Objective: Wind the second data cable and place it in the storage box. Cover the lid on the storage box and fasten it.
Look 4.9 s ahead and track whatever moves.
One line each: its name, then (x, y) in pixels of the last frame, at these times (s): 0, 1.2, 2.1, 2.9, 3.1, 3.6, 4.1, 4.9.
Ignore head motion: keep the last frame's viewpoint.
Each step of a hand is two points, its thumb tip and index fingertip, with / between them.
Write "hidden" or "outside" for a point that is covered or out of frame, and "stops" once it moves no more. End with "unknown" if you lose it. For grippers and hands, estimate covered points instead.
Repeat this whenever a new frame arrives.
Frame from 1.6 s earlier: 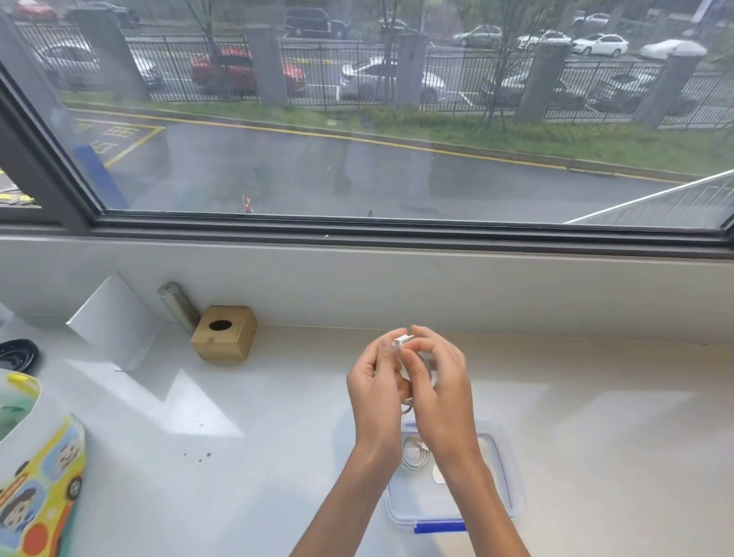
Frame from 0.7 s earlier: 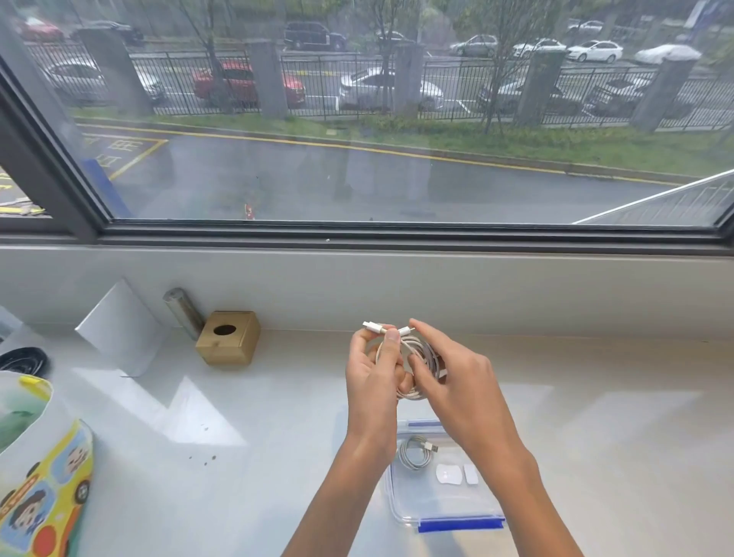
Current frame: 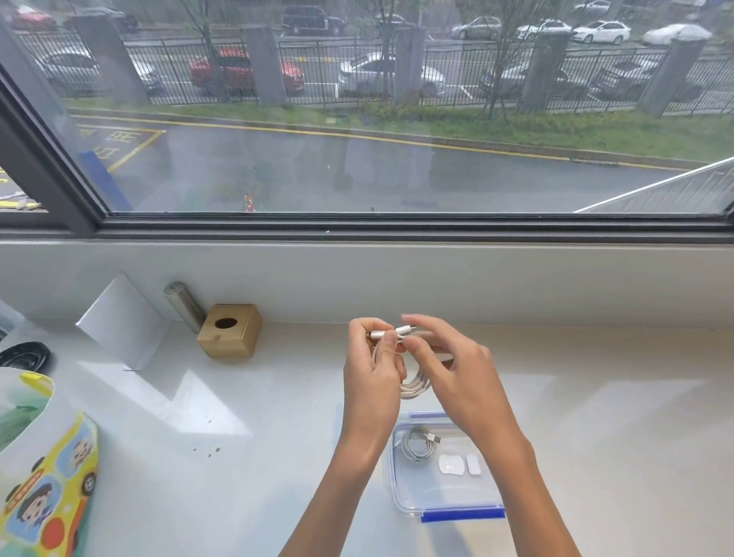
white coiled data cable: (406, 364) (397, 369) (405, 384) (401, 421) (425, 418) (466, 447) (456, 454) (342, 447)
clear storage box with blue latches: (452, 465) (452, 465) (452, 465) (452, 465) (452, 465) (458, 454) (453, 459) (391, 451)
left hand: (386, 329)/(393, 332) (383, 339)/(383, 340) (379, 356)/(380, 360) (383, 403)/(380, 399) (405, 404)/(402, 403) (414, 425)/(407, 411) (398, 463)/(388, 438) (319, 460)/(316, 420)
right hand: (406, 338)/(399, 319) (421, 339)/(397, 362) (407, 378)/(407, 353) (423, 410)/(414, 405) (449, 413)/(438, 408) (480, 445)/(480, 436) (466, 454)/(471, 455) (461, 457)/(458, 444)

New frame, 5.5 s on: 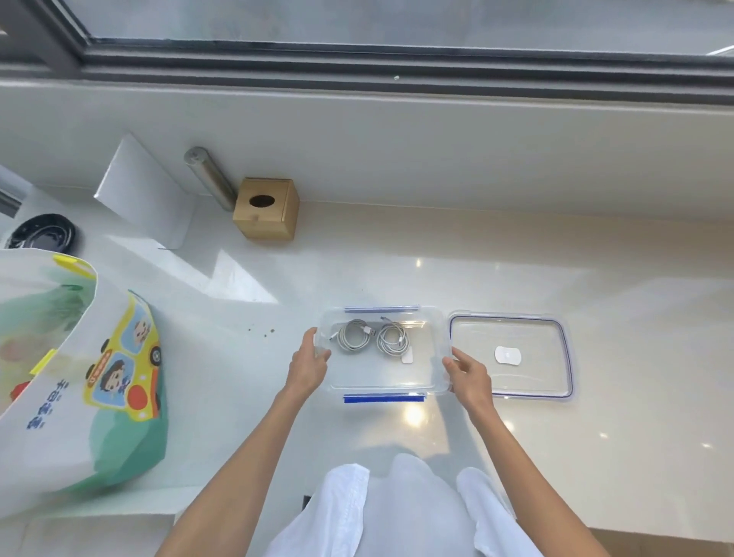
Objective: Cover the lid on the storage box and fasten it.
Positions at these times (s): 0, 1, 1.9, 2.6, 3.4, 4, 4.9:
clear storage box with blue latches: (383, 351) (399, 354) (399, 354) (399, 354) (399, 354) (480, 343) (505, 352)
clear box lid with blue rim: (509, 356) (530, 357) (437, 328) (404, 346) (466, 343) (473, 341) (499, 348)
left hand: (325, 354)/(316, 332) (482, 356)/(472, 350) (373, 333)/(374, 311) (342, 353)/(342, 328) (407, 339)/(395, 324) (412, 338)/(405, 324) (477, 329)/(456, 325)
right hand: (445, 359)/(452, 350) (611, 369)/(600, 366) (512, 334)/(516, 316) (468, 350)/(472, 332) (536, 345)/(539, 326) (540, 345)/(544, 328) (541, 353)/(554, 335)

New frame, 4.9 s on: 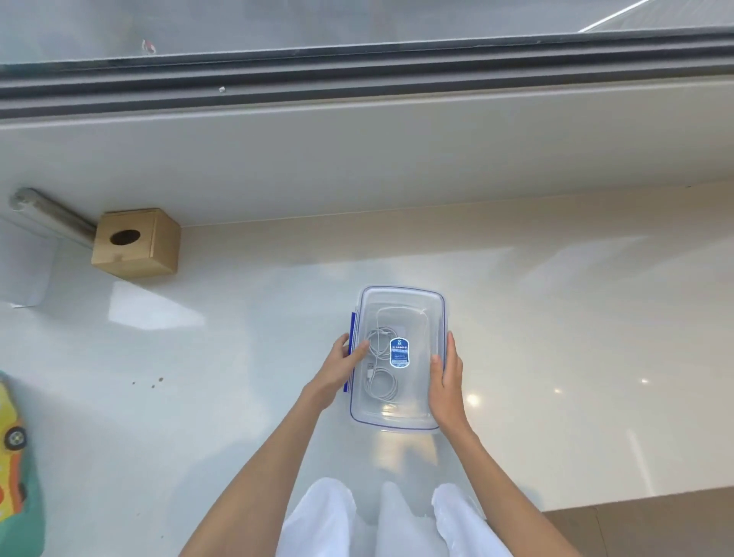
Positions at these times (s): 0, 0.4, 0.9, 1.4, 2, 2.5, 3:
clear storage box with blue latches: (397, 362) (398, 359) (401, 360) (401, 360) (388, 357) (387, 339) (362, 258)
clear box lid with blue rim: (399, 355) (399, 353) (400, 354) (399, 354) (388, 350) (385, 334) (362, 254)
left hand: (368, 342)/(355, 338) (369, 342)/(354, 344) (363, 343)/(358, 353) (365, 343)/(362, 351) (377, 377)/(381, 398) (353, 361)/(338, 321) (334, 279)/(322, 251)
right hand: (435, 356)/(448, 333) (433, 354)/(456, 336) (431, 353)/(432, 344) (437, 356)/(450, 354) (400, 310)/(395, 299) (415, 355)/(437, 329) (397, 261)/(414, 238)

